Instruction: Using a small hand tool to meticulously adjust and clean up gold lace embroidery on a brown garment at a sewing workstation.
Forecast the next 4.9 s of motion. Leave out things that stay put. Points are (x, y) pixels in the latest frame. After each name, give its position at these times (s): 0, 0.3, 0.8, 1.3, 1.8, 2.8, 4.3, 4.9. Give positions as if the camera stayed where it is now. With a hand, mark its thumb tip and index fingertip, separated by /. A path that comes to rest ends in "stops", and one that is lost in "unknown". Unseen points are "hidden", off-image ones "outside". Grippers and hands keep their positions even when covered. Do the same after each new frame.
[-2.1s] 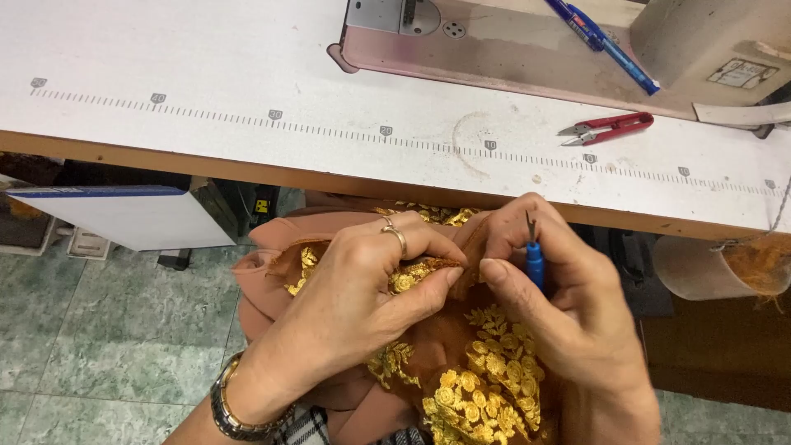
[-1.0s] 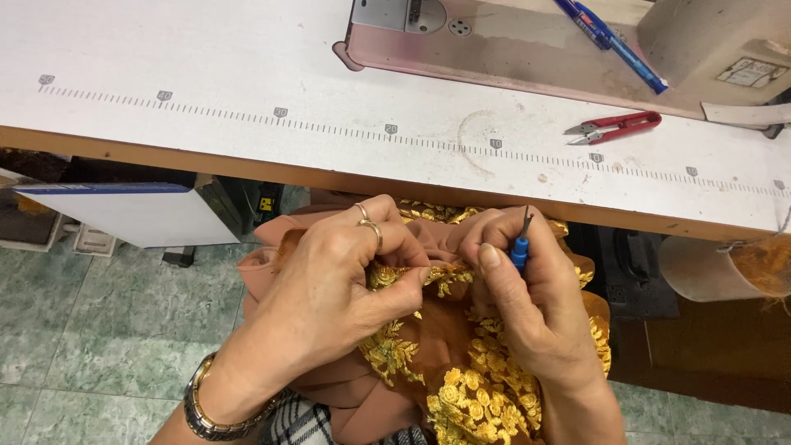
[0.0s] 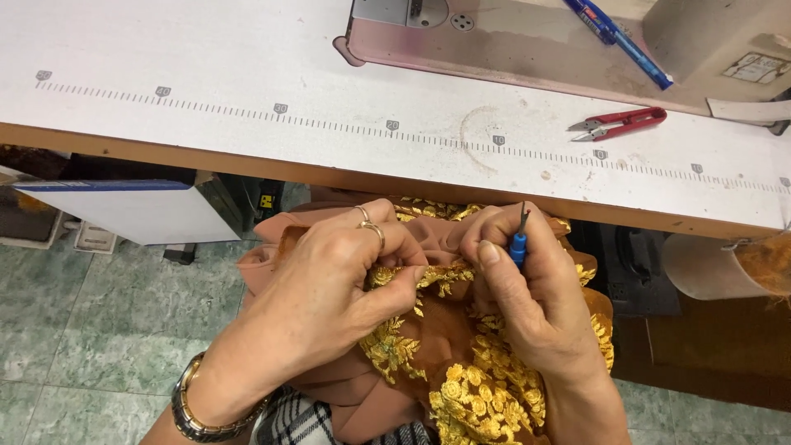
blue seam ripper: (518, 247) (522, 248) (525, 246) (518, 250) (534, 251) (552, 243) (537, 249) (540, 282)
left hand: (424, 265)/(390, 286) (403, 272)/(393, 282) (429, 268)/(428, 279) (429, 279)/(423, 288) (434, 284)/(434, 278) (405, 272)/(393, 292) (462, 287)/(474, 278) (435, 269)/(439, 265)
right hand: (486, 246)/(491, 262) (489, 245)/(495, 264) (494, 242)/(496, 260) (485, 250)/(487, 264) (498, 248)/(502, 267) (517, 242)/(524, 257) (503, 248)/(506, 266) (471, 283)/(485, 295)

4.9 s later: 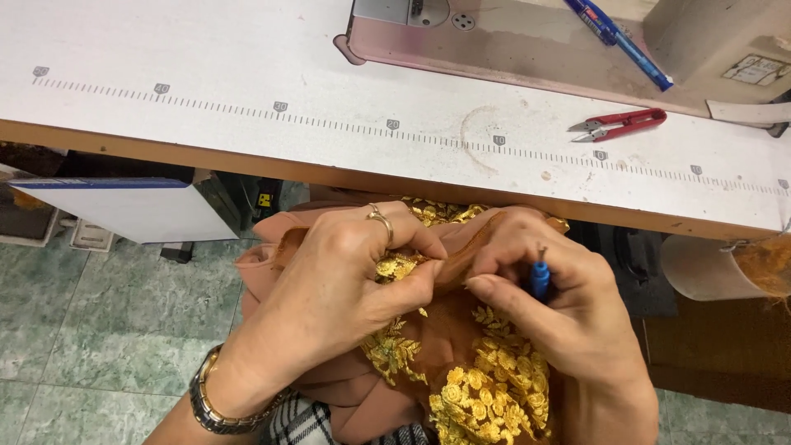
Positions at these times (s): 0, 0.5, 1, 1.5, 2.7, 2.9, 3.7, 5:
blue seam ripper: (540, 278) (527, 263) (521, 273) (527, 267) (545, 279) (542, 256) (542, 252) (541, 259)
left hand: (436, 265)/(440, 260) (437, 277)/(435, 252) (425, 278)/(425, 279) (452, 293)/(450, 264) (433, 273)/(435, 272) (439, 275)/(443, 264) (414, 261)/(403, 278) (430, 276)/(425, 282)
right hand: (472, 279)/(486, 291) (483, 249)/(478, 265) (478, 257)/(478, 276) (484, 252)/(481, 269) (492, 275)/(496, 291) (501, 251)/(495, 266) (501, 241)/(500, 256) (501, 249)/(499, 266)

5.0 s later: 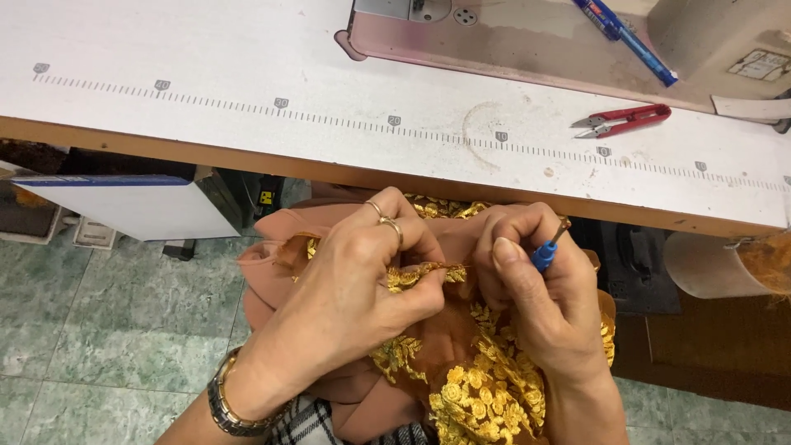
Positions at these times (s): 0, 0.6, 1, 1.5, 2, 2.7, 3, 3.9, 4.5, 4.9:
blue seam ripper: (544, 256) (554, 252) (554, 253) (555, 247) (553, 249) (563, 250) (521, 271) (543, 262) (567, 261) (555, 266)
left hand: (432, 273)/(427, 279) (441, 278)/(445, 259) (404, 262)/(397, 274) (431, 268)/(441, 261) (455, 278)/(456, 264) (452, 272)/(451, 276) (443, 267)/(437, 265) (427, 271)/(434, 256) (413, 267)/(410, 280) (453, 277)/(453, 280)
right hand: (503, 247)/(501, 263) (513, 244)/(515, 258) (513, 242)/(514, 261) (515, 239)/(515, 258) (510, 242)/(514, 259) (522, 240)/(522, 259) (460, 274)/(461, 270) (493, 236)/(487, 262) (516, 233)/(511, 258) (505, 240)/(505, 268)

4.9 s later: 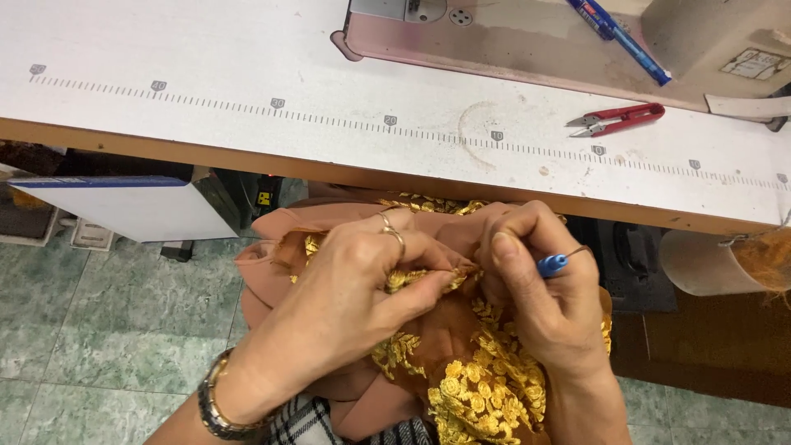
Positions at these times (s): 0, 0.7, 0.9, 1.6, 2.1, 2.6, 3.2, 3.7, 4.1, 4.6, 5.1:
blue seam ripper: (551, 265) (549, 265) (541, 268) (545, 276) (548, 254) (534, 265) (593, 248) (553, 278) (580, 282) (642, 240) (634, 255)
brown garment with gold lace: (435, 334) (434, 335) (435, 337) (434, 334) (432, 334) (436, 332) (429, 330) (431, 334) (444, 338) (459, 294) (448, 295)
left hand: (450, 276)/(451, 280) (436, 278)/(433, 280) (461, 282)/(467, 279) (442, 265)/(444, 268) (399, 253)/(405, 247) (427, 258)/(440, 250) (377, 243)/(389, 232) (399, 254)/(406, 246) (463, 267)/(451, 273) (458, 395)/(455, 369) (485, 415)/(489, 358)
right hand: (502, 240)/(502, 267) (498, 243)/(501, 268) (493, 245)/(491, 269) (486, 268)/(480, 275) (498, 226)/(492, 248) (485, 234)/(485, 257) (535, 219)/(538, 247) (465, 278)/(473, 206) (493, 278)/(492, 278) (565, 219)/(561, 238) (554, 239)/(561, 253)

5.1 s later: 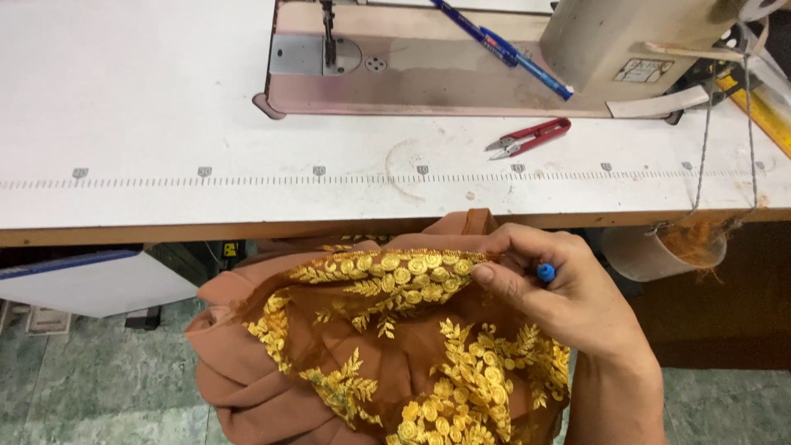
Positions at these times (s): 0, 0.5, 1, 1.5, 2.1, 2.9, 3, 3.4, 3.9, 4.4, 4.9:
blue seam ripper: (545, 273) (541, 289) (491, 288) (439, 288) (461, 289) (467, 330) (467, 330) (468, 333) (468, 332) (465, 330) (462, 330)
brown garment with gold lace: (386, 340) (402, 348) (386, 358) (382, 369) stops
left hand: outside/(402, 413) (417, 273)/(418, 214) (385, 274)/(395, 277) (380, 276)/(394, 264) (391, 284)/(397, 286) (380, 277)/(388, 275) stops
right hand: (474, 269)/(483, 280) (466, 291)/(465, 291) (514, 223)/(463, 217) (438, 295)/(417, 258) (415, 290)/(415, 282) (423, 302)/(402, 270) (421, 301)/(401, 269) (422, 305)/(403, 271) (422, 301)/(403, 272) stops

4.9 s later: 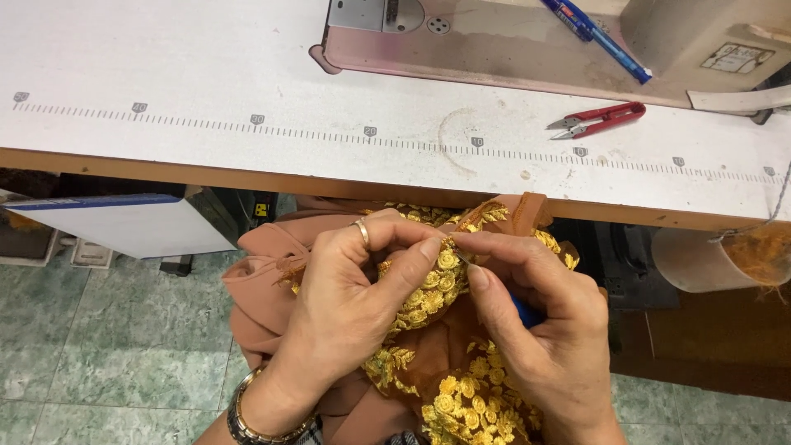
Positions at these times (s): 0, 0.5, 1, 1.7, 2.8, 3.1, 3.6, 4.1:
left hand: (437, 243)/(446, 245) (437, 239)/(446, 250) (436, 240)/(445, 250) (436, 240)/(445, 251) (432, 246)/(439, 254) (432, 244)/(443, 257) (435, 244)/(442, 255) (443, 260)/(449, 259)

